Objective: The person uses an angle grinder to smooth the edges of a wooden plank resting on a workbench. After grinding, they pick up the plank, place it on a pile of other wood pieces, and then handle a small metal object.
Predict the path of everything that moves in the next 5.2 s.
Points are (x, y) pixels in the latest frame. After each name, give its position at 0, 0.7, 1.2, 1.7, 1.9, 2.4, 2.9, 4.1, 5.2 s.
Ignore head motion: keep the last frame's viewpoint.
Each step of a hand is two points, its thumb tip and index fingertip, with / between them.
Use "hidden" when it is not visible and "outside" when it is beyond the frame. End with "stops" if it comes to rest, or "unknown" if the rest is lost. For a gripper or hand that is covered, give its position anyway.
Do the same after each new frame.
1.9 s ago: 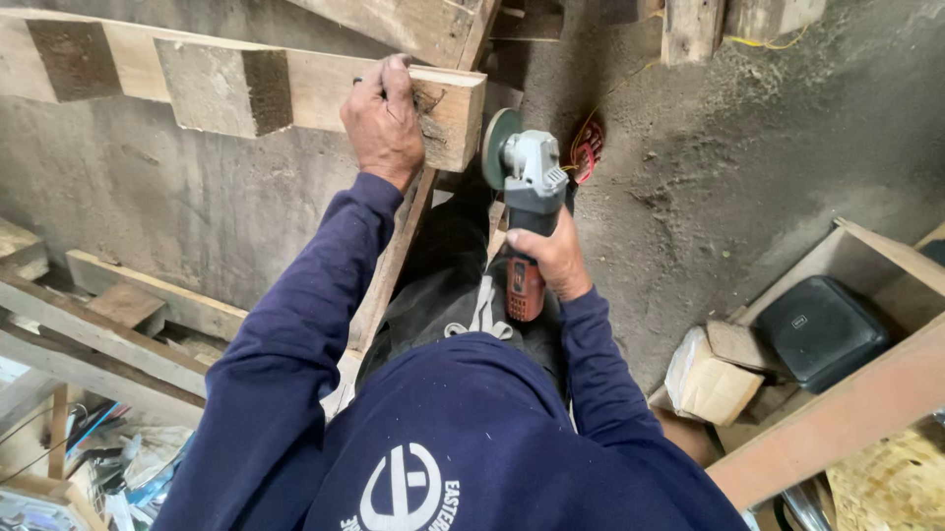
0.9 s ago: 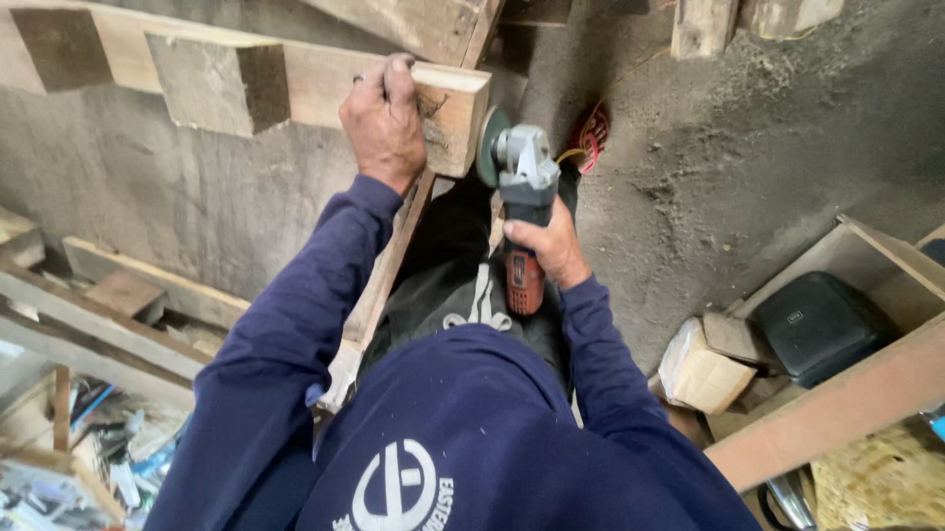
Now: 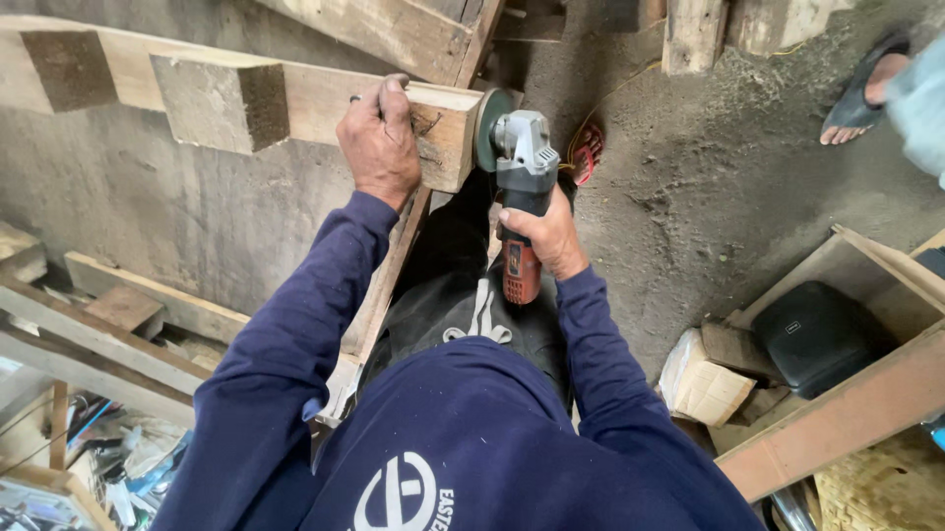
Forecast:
angle grinder: (523, 195) (550, 239) (472, 250) (471, 245) (479, 242) (493, 235) (473, 217) (474, 229) (453, 224)
light wooden plank with three blocks: (224, 97) (191, 114) stops
left hand: (392, 81)/(402, 81) (396, 203)/(411, 213) (502, 288)/(511, 257) (498, 282)/(507, 257) (506, 277)/(514, 249) (525, 260)/(536, 240) (510, 249)/(523, 228) (507, 253)/(514, 229) (484, 244)/(495, 229)
right hand: (507, 212)/(512, 174) (522, 275)/(553, 214) (475, 326)/(515, 239) (472, 345)/(506, 243) (479, 335)/(509, 234) (499, 329)/(521, 217) (498, 318)/(517, 204) (490, 322)/(509, 212) (478, 326)/(488, 208)

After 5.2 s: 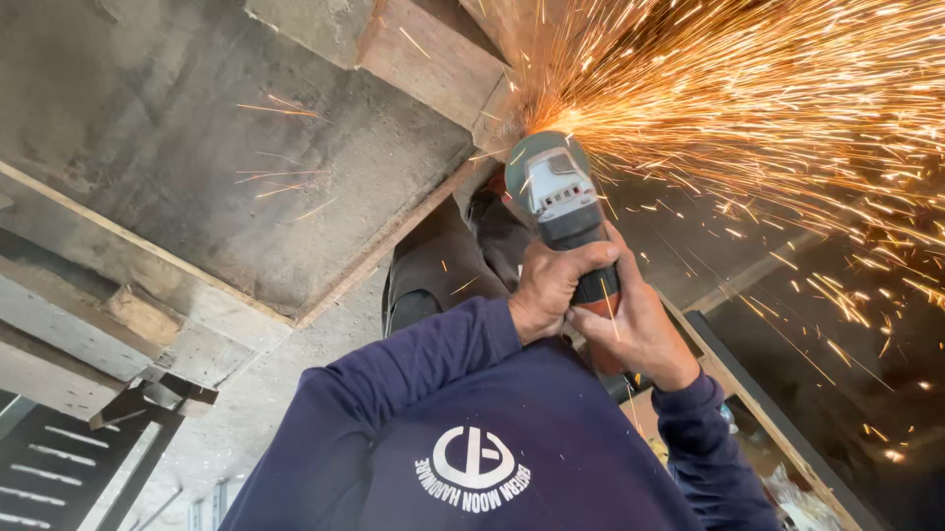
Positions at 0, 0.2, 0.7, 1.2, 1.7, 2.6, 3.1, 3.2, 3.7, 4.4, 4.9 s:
angle grinder: (570, 223) (577, 223) (577, 225) (605, 221) (596, 195) (617, 184) (603, 193) (603, 199) (587, 202) (591, 183) (597, 193)
left hand: (608, 247)/(607, 237) (614, 252)/(614, 241) (615, 250)/(616, 239) (634, 253)/(634, 242) (635, 211)/(634, 196) (667, 203)/(664, 190) (649, 211)/(646, 197) (649, 214)/(646, 199) (634, 226)/(627, 209) (635, 221)/(628, 206) (636, 230)/(632, 214)
right hand: (573, 311)/(602, 218) (578, 316)/(609, 225) (580, 312)/(610, 221) (590, 308)/(632, 221) (609, 276)/(632, 179) (638, 274)/(656, 173) (623, 279)/(638, 180) (622, 283)/(637, 185) (600, 290)/(614, 199) (602, 289)/(620, 203) (603, 296)/(625, 206)

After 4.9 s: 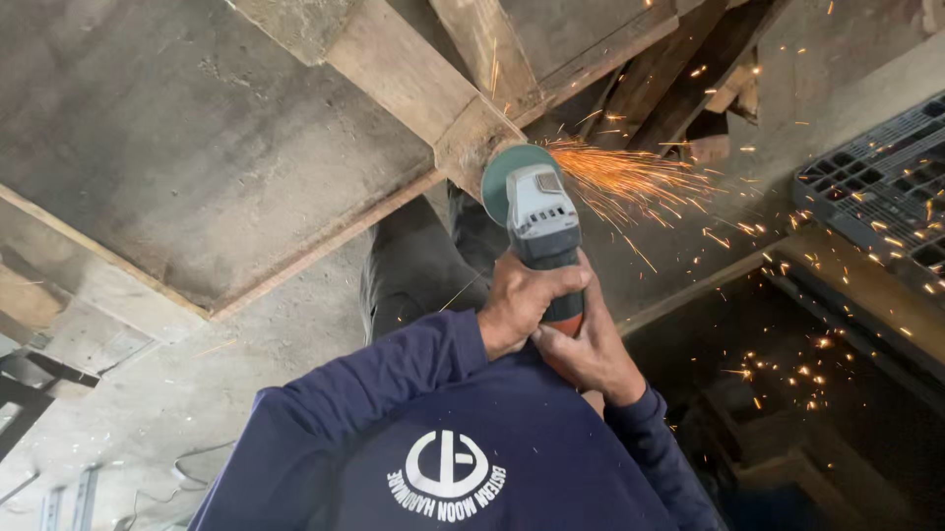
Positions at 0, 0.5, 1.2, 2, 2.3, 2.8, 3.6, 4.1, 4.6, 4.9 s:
angle grinder: (545, 242) (538, 241) (555, 276) (614, 248) (667, 228) (647, 197) (555, 126) (508, 29) outside outside
left hand: (576, 286)/(574, 268) (571, 281)/(571, 269) (587, 313)/(586, 291) (642, 306)/(634, 263) (638, 380)/(607, 277) (563, 341)/(572, 312) (545, 179)/(561, 144) (550, 19)/(544, 20) outside outside
right hand: (538, 341)/(568, 256) (535, 338)/(562, 252) (552, 365)/(582, 274) (579, 316)/(602, 267) (626, 297)/(640, 237) (612, 259)/(616, 199) (519, 220)/(547, 146) (516, 107)/outside outside outside

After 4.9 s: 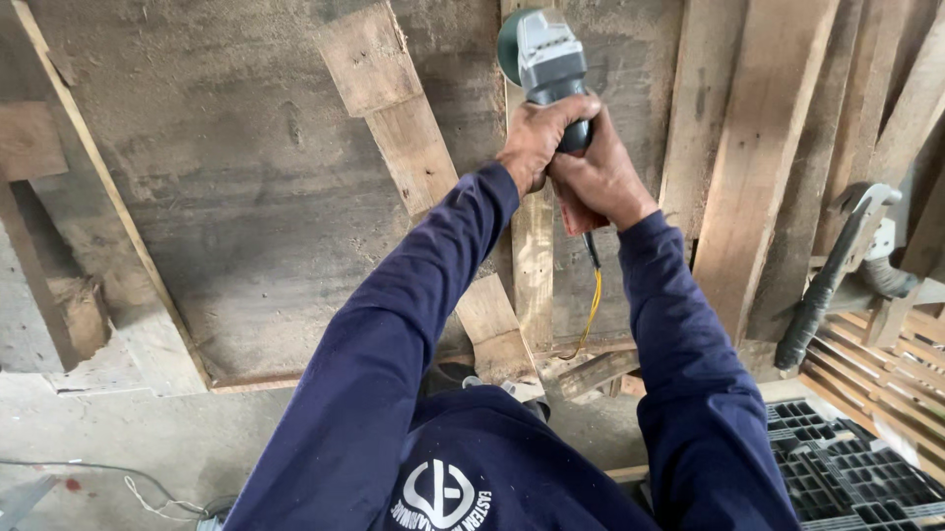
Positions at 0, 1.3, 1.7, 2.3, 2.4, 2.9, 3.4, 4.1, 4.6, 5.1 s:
angle grinder: (555, 91) (631, 255) (623, 282) stops
light wooden plank with three blocks: (440, 229) (442, 222) (383, 243) (301, 273) (302, 277) (328, 304) (336, 417) (201, 502) (237, 483) (258, 342)
left hand: (587, 108)/(585, 110) (468, 263)/(465, 192) unknown
right hand: (550, 159)/(569, 106) (606, 290)/(644, 269) (496, 369)/(498, 344) (426, 384)/(433, 360) (401, 400)/(405, 373) (408, 422)/(401, 395) (423, 455)/(406, 415) (255, 502)/(248, 465) (282, 459)/(270, 451) (319, 369)/(316, 355)

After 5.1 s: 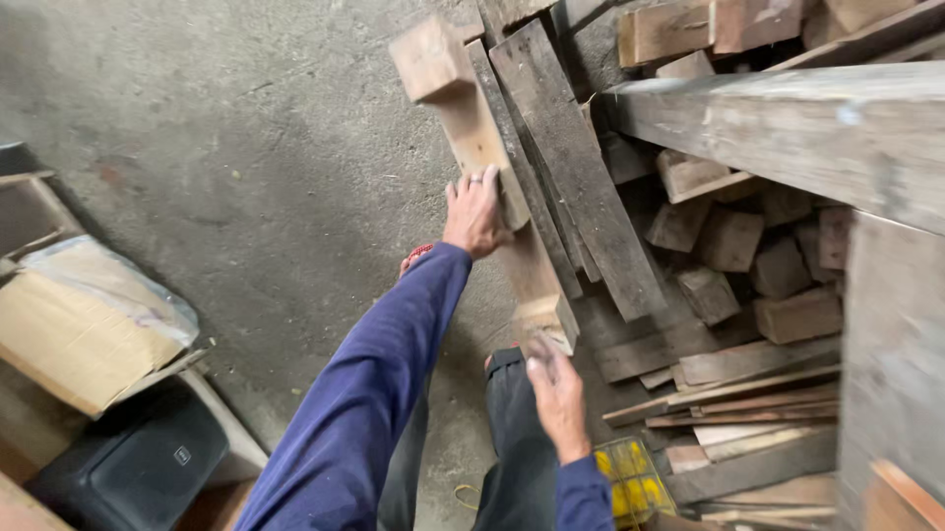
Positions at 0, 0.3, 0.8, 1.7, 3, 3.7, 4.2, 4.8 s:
light wooden plank with three blocks: (495, 192) (497, 172) (510, 192) stops
dark weathered plank with blocks: (576, 170) (576, 170) (576, 170) (574, 180) outside outside outside outside
left hand: (509, 242)/(491, 169) (522, 218)/(517, 150) (532, 278)/(519, 260) (562, 207)/(552, 197) unknown
right hand: (536, 363)/(542, 336) (501, 340)/(505, 318) (542, 330)/(544, 311) (604, 236)/(624, 212) outside outside outside outside

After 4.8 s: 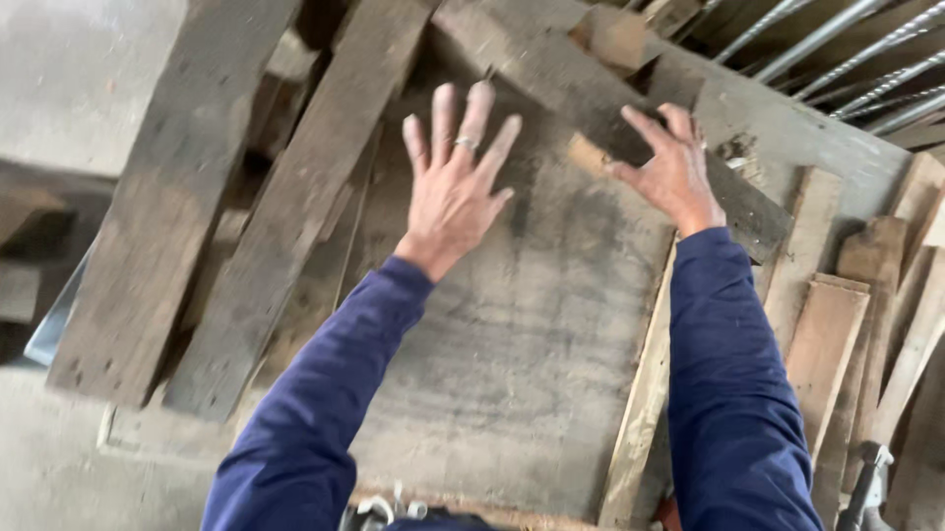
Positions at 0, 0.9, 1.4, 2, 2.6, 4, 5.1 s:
dark weathered plank with blocks: (605, 115) (605, 137) stops
pair of dark planks with pale blocks: (273, 375) (273, 375) (273, 375) (273, 375) (289, 355) outside (530, 414)
left hand: (510, 197)/(513, 120) (587, 192)/(577, 135) outside (263, 411)/(267, 407) (254, 350)/(243, 373) outside/(152, 510) (453, 355)/(465, 306)
right hand: (613, 173)/(631, 109) (589, 211)/(603, 160) outside (295, 375)/(294, 359) (323, 354)/(321, 350) outside/(261, 516) (616, 486)/(632, 453)

